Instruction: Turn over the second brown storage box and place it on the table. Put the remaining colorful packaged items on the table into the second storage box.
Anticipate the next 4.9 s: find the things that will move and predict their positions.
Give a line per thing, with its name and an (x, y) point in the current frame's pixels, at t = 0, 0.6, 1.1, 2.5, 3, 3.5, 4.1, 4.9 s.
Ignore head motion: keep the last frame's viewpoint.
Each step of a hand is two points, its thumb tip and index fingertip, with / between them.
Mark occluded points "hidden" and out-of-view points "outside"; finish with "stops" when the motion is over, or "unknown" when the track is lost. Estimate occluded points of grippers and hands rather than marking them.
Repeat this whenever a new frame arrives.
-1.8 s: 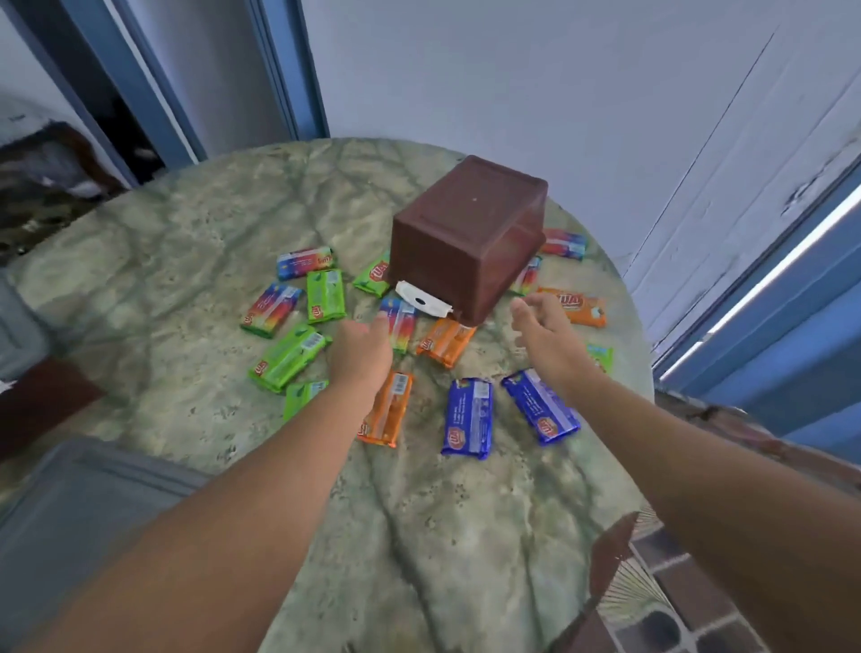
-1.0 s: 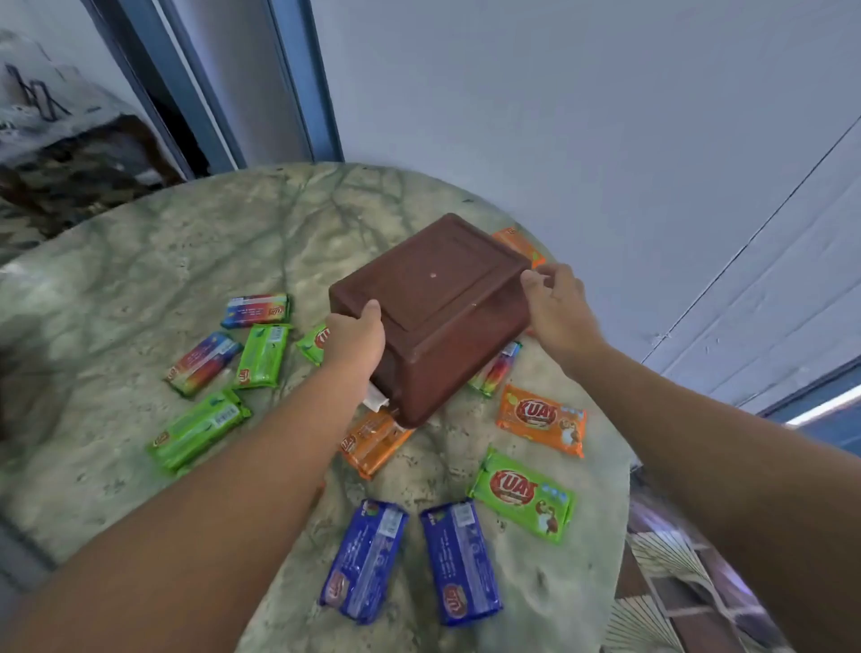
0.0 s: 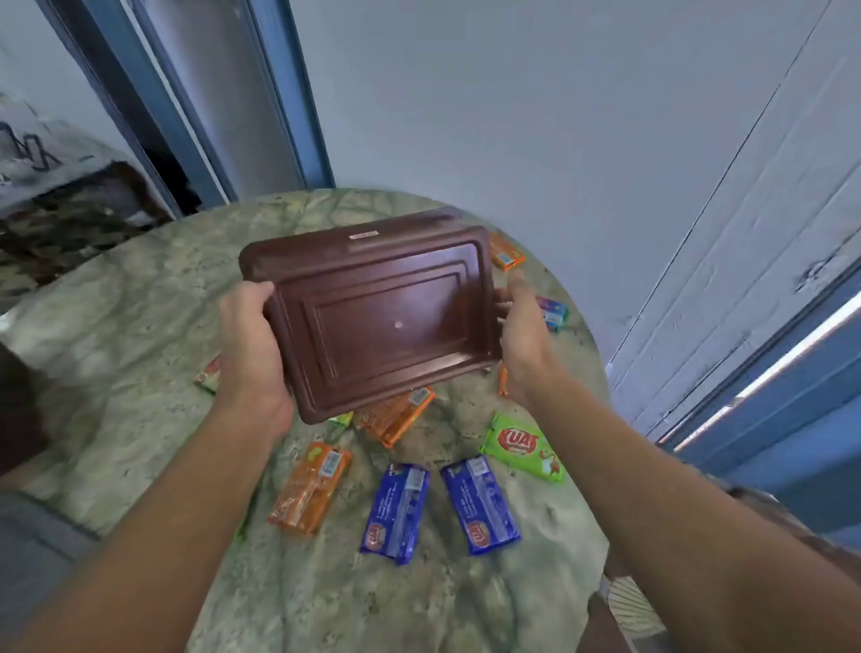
brown storage box: (377, 316) (224, 614) outside outside stops
blue packet: (396, 512) (396, 512) (396, 512) (396, 512) (409, 487) (378, 429) outside outside
blue packet: (480, 504) (480, 504) (480, 504) (452, 513) (464, 483) (453, 454) (304, 618) (337, 639)
left hand: (276, 288)/(313, 307) (59, 520)/(103, 522) (60, 609)/(98, 613) (384, 486)/(362, 491) (422, 525)/(377, 458) (399, 453)/(358, 412) outside/(165, 602) outside/(265, 623)
right hand: (513, 263)/(469, 301) (414, 518)/(387, 523) (419, 560)/(413, 573) (451, 509)/(451, 498) (445, 520)/(492, 474) (402, 486)/(458, 472) outside/(282, 616) outside/(312, 607)

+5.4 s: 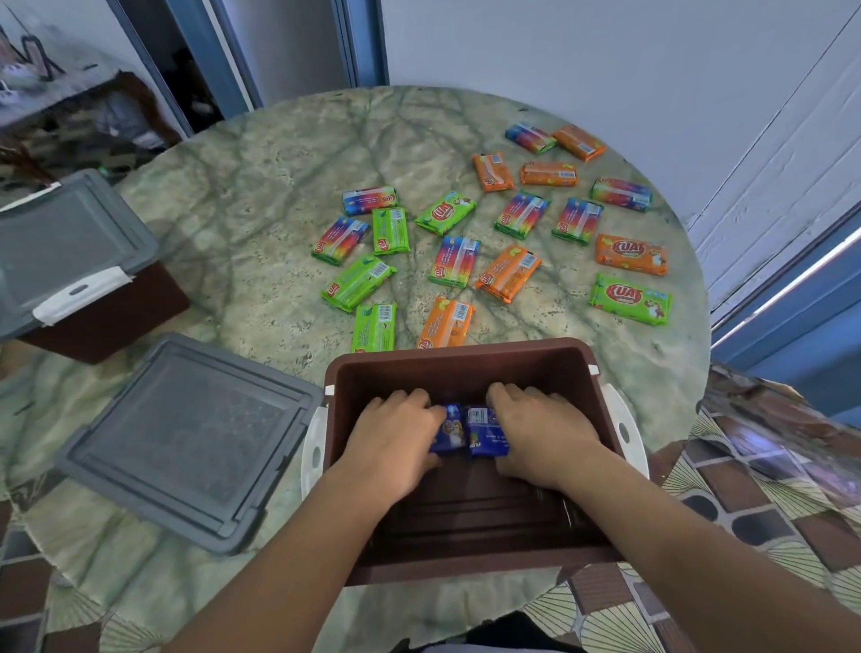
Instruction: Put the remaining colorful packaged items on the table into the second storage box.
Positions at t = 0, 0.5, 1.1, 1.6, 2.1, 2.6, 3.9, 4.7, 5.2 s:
blue packet: (445, 428) (443, 425) (445, 425) (445, 425) (446, 426) (444, 426) (417, 420) stops
blue packet: (488, 431) (486, 428) (487, 425) (511, 466) (493, 437) (479, 425) (495, 415) stops
green packet: (374, 327) (374, 327) (374, 327) (374, 327) (374, 327) (374, 327) (379, 333) (383, 289) (447, 481)
orange packet: (445, 324) (445, 324) (445, 324) (445, 324) (445, 324) (445, 324) (438, 337) (460, 289) (494, 481)
left hand: (439, 447)/(440, 410) (426, 428)/(435, 411) (425, 430)/(434, 414) (426, 430)/(436, 409) (428, 434)/(436, 407) (432, 429)/(440, 403) (399, 340)/(346, 308) (400, 326)/(363, 266) (442, 511)/(442, 436)
right hand: (497, 456)/(489, 400) (487, 448)/(487, 412) (482, 437)/(481, 393) (493, 428)/(485, 393) (508, 452)/(509, 400) (489, 436)/(481, 392) (461, 349)/(425, 319) (445, 318)/(479, 273) (496, 510)/(491, 433)

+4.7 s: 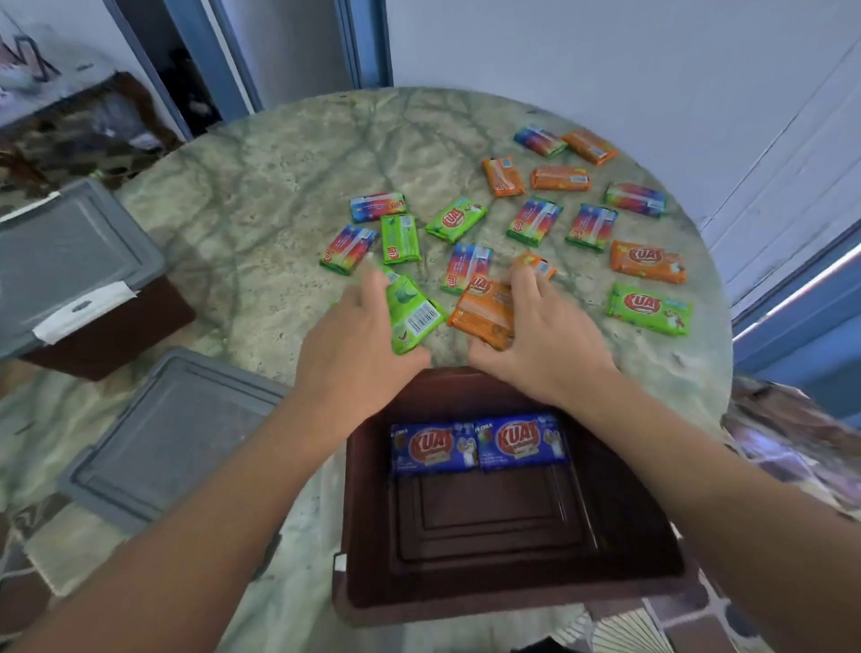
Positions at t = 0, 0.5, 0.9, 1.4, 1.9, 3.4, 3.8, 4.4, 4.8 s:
brown storage box: (500, 495) (500, 495) (500, 495) (500, 495) (500, 495) (500, 495) (506, 496) (496, 446) (480, 401)
green packet: (408, 312) (473, 504) (467, 507) (462, 501) (463, 503) (463, 503) (432, 436) stops
orange packet: (487, 311) (519, 502) (512, 496) (512, 491) (509, 494) (512, 499) (513, 422) stops
left hand: (422, 348)/(384, 286) (466, 541)/(464, 462) (461, 540)/(462, 489) (459, 534)/(460, 464) (464, 519)/(468, 471) (463, 525)/(471, 470) (442, 406)/(402, 353) (434, 368)/(395, 359) (423, 336)/(385, 330)
right hand: (470, 340)/(504, 292) (522, 539)/(513, 456) (523, 542)/(509, 453) (521, 523)/(519, 445) (520, 528)/(508, 451) (515, 538)/(494, 465) (533, 393)/(542, 339) (519, 360)/(539, 341) (501, 328)/(514, 307)

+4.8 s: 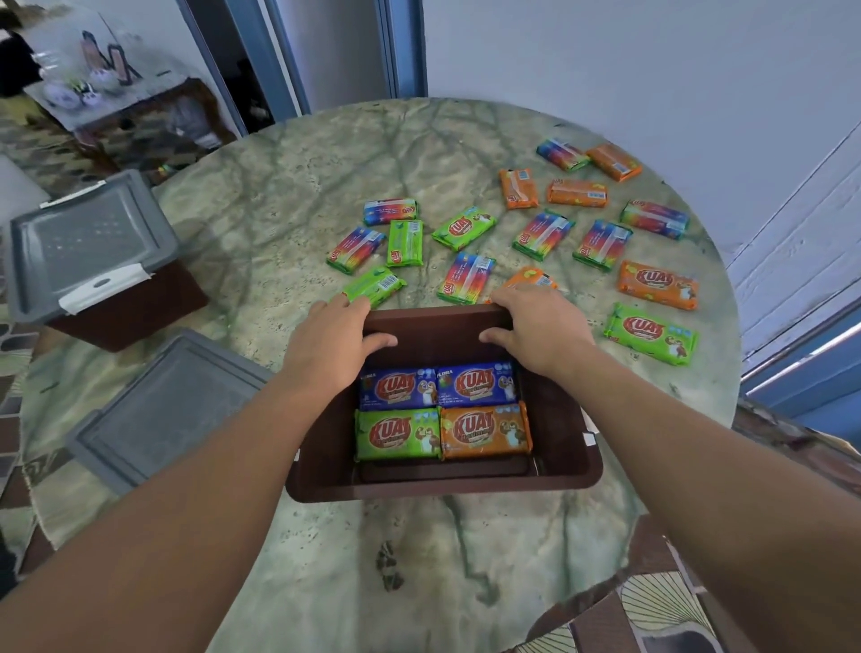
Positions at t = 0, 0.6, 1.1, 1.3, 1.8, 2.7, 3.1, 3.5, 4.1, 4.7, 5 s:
green packet: (373, 285) (380, 284) (385, 283) (388, 286) (400, 302) (420, 352) (425, 399) (430, 370) (424, 386) stops
rainbow packet: (465, 277) (465, 277) (465, 277) (463, 277) (454, 287) (473, 349) (465, 397) (462, 389) (463, 385) (462, 386) (459, 351)
left hand: (399, 336)/(363, 327) (418, 290)/(403, 292) (388, 300)/(367, 279) (386, 308)/(362, 277) (402, 321)/(376, 280) (421, 385)/(404, 323) (418, 416)/(419, 373) (417, 372)/(424, 353) (420, 394)/(423, 354) (415, 405)/(429, 364) (425, 394)/(420, 369)
right hand: (478, 335)/(495, 316) (449, 282)/(466, 282) (441, 288)/(448, 277) (449, 301)/(443, 266) (461, 303)/(447, 280) (462, 381)/(468, 316) (466, 414)/(446, 360) (466, 408)/(455, 357) (466, 402)/(457, 360) (466, 401)/(456, 361) (468, 353)/(461, 336)

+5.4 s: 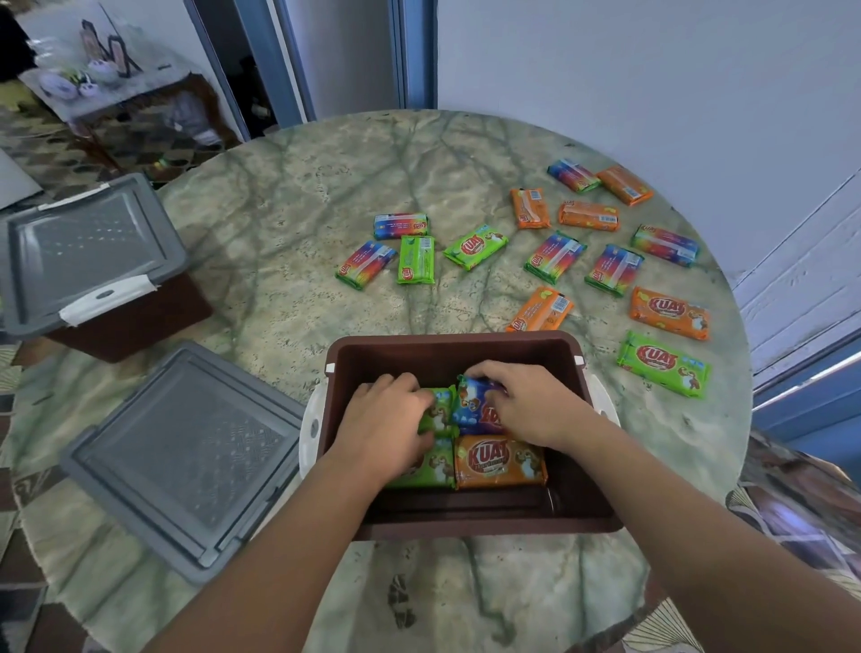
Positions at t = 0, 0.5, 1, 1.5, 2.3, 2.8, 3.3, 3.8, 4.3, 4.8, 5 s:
green packet: (435, 411) (436, 411) (437, 412) (435, 410) (414, 407) stops
rainbow packet: (479, 405) (487, 389) (486, 409) (479, 411) (487, 403) stops
orange packet: (541, 311) (541, 311) (541, 311) (541, 311) (541, 311) (544, 320) (567, 286) (462, 298) (434, 441) (436, 425) (434, 418)
green packet: (663, 364) (663, 364) (663, 364) (663, 364) (663, 364) (624, 364) (602, 333) (517, 337) (479, 450) stops
left hand: (439, 425)/(436, 393) (437, 425)/(434, 394) (439, 423)/(435, 393) (438, 421)/(434, 396) (567, 291)/(549, 297) (562, 333)/(536, 297) (585, 310)/(546, 267) (486, 329)/(451, 284) (438, 473)/(430, 412) (440, 442)/(438, 417) (430, 406)/(430, 389)
right hand: (490, 388)/(466, 374) (495, 383)/(507, 349) (488, 429)/(489, 357) (478, 430)/(485, 383) (594, 309)/(600, 307) (625, 369)/(648, 339) (606, 328)/(630, 307) (515, 360)/(536, 302) (478, 479)/(475, 413) stops

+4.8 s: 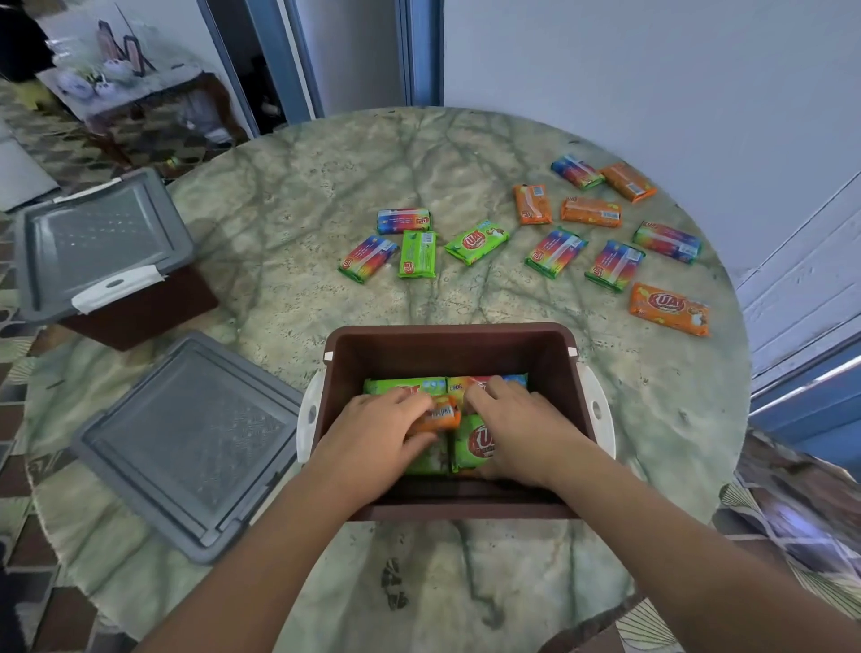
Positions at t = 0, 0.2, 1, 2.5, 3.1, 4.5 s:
brown storage box: (455, 423) (455, 423) (455, 423) (446, 366) (439, 349) (439, 349)
orange packet: (433, 415) (431, 407) (428, 452) (400, 395) stops
green packet: (474, 442) (476, 443) (477, 445) (482, 385) stops
rainbow packet: (367, 257) (367, 257) (367, 257) (367, 257) (367, 257) (366, 213)
green packet: (418, 253) (418, 253) (418, 253) (418, 253) (418, 253) (429, 204)
left hand: (436, 429)/(434, 406) (426, 394)/(427, 378) (428, 472)/(437, 414) (390, 306)/(370, 295) (381, 218)/(372, 243) (378, 237)/(346, 210)
right hand: (470, 472)/(470, 406) (471, 470)/(470, 405) (473, 478)/(471, 411) (463, 300)/(463, 283) (419, 245)/(428, 255) (413, 221)/(443, 195)

